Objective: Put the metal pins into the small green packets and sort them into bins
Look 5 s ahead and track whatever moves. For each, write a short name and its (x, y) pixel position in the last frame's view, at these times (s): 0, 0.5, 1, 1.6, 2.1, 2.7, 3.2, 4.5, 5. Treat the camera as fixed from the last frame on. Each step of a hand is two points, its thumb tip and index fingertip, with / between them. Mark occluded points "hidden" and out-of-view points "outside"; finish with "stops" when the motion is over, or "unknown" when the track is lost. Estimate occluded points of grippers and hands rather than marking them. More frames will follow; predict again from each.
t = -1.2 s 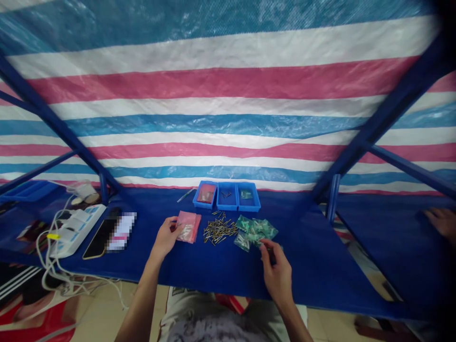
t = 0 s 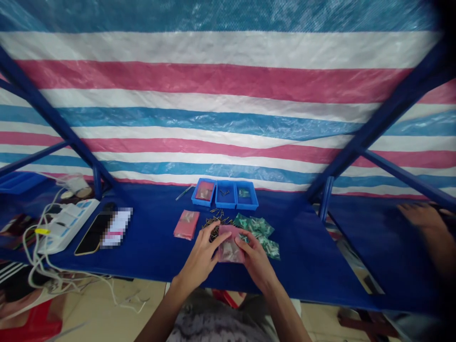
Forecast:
pink packet of small parts: (230, 244) (216, 236) (220, 246) (225, 236) (227, 237) (228, 236) (227, 230) (221, 242) (224, 242)
left hand: (217, 249)/(231, 234) (214, 232)/(214, 244) (218, 238)/(220, 248) (221, 241)/(219, 245) (218, 238)/(220, 245) (221, 234)/(223, 234) (222, 229)/(216, 218) (215, 237)/(212, 248) (212, 244)/(214, 224)
right hand: (237, 237)/(236, 231) (234, 242)/(235, 224) (234, 247)/(218, 238) (231, 237)/(229, 239) (232, 236)/(232, 233) (234, 235)/(237, 229) (241, 241)/(231, 229) (224, 248)/(218, 232) (227, 239)/(223, 238)

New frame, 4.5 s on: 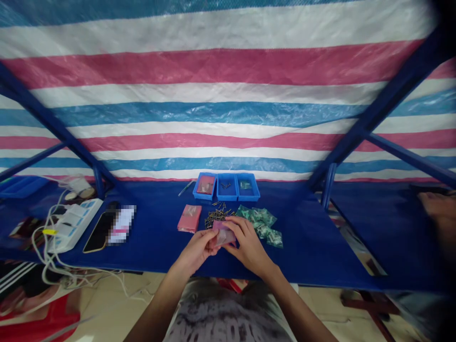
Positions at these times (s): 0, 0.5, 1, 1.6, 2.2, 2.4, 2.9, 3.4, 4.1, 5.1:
pink packet of small parts: (224, 234) (228, 233) (221, 227) (227, 233) (225, 236) (226, 228) (226, 220) (233, 225) (225, 231) (207, 182)
left hand: (219, 229)/(216, 240) (216, 236)/(217, 216) (219, 227)/(218, 236) (215, 231)/(223, 217) (219, 224)/(217, 215) (219, 222)/(211, 212) (215, 225)/(211, 217) (226, 246)/(235, 243) (219, 226)/(224, 229) (203, 178)/(205, 172)
right hand: (228, 239)/(221, 223) (230, 230)/(227, 229) (240, 226)/(239, 210) (229, 229)/(227, 235) (243, 219)/(235, 228) (234, 234)/(237, 214) (234, 227)/(234, 225) (242, 220)/(238, 223) (236, 231)/(236, 230) (268, 234)/(264, 231)

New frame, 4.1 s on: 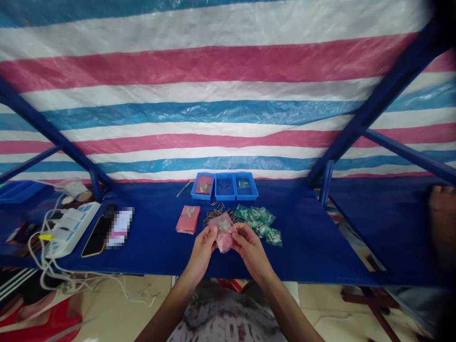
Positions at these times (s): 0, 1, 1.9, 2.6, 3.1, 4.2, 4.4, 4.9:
pink packet of small parts: (223, 232) (205, 182) (208, 185) (203, 185) stops
left hand: (217, 226)/(222, 230) (201, 179)/(203, 172) (211, 187)/(209, 182) (226, 229)/(225, 214) (229, 224)/(225, 206) (224, 221)/(226, 212) stops
right hand: (234, 231)/(234, 230) (266, 233)/(263, 230) (261, 234)/(259, 231) (255, 235)/(252, 232) (235, 218)/(230, 214) (235, 220)/(230, 217) (233, 224)/(230, 219) (238, 219)/(234, 218)

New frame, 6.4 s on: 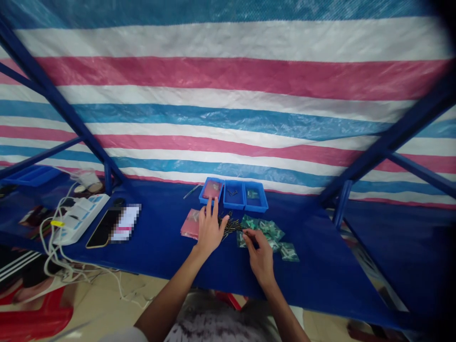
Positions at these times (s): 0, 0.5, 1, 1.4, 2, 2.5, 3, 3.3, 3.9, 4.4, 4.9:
metal pin: (242, 232) (242, 232) (244, 230) (246, 232) (242, 230) (243, 230) (245, 225) (243, 218) (240, 207) hidden hidden
left hand: (226, 215)/(218, 198) (230, 212)/(227, 198) (228, 215)/(227, 200) (232, 239)/(230, 217) (232, 238)/(230, 219) (231, 238)/(230, 219) (230, 237)/(230, 218) (230, 237)/(230, 218) (230, 236)/(229, 218) (226, 233)/(229, 221) (227, 233)/(229, 222)
right hand: (246, 234)/(244, 232) (245, 235)/(241, 232) (246, 235)/(243, 230) (247, 233)/(248, 235) (243, 232)/(242, 231) (244, 232)/(243, 231) (246, 225)/(244, 230) (244, 216)/(241, 219) (241, 206)/(239, 209) (236, 228)/(233, 225) (236, 228)/(235, 229)

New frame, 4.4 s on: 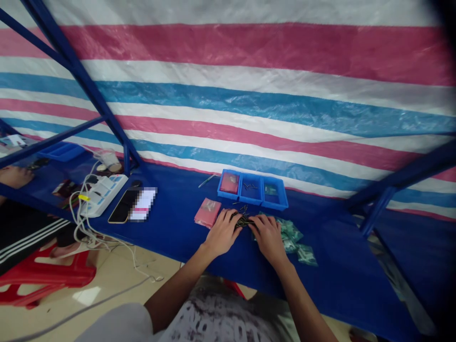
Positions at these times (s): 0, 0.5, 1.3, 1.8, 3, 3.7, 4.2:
metal pin: hidden hidden hidden (254, 217) (265, 218) (270, 224) (271, 233)
left hand: (241, 226)/(245, 214) (242, 226)/(245, 215) (241, 228)/(248, 216) (240, 232)/(247, 222) (242, 232)/(248, 220) (250, 230)/(244, 206) (249, 227)/(250, 210)
right hand: (252, 223)/(248, 219) (252, 222)/(250, 223) (255, 220)/(253, 218) (255, 219)/(255, 218) (268, 217)/(268, 217) (273, 225)/(269, 224) (272, 231)/(275, 236)

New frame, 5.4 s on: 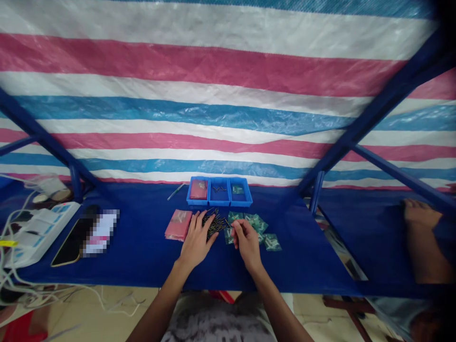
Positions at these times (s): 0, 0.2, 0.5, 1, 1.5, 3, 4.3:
metal pin: (234, 222) (232, 216) (224, 199) hidden hidden hidden hidden
small green packet: hidden hidden hidden hidden (236, 212) (218, 236) (218, 242)
left hand: (216, 231)/(215, 215) (216, 232)/(215, 216) (216, 232)/(214, 216) (216, 232)/(215, 217) (217, 233)/(216, 217) (211, 239)/(213, 226) (216, 242)/(216, 248)
right hand: (236, 221)/(233, 228) (233, 214)/(234, 229) (228, 197)/(223, 201) (235, 220)/(238, 214) (240, 211)/(237, 211) (226, 238)/(225, 235) (227, 243)/(225, 238)

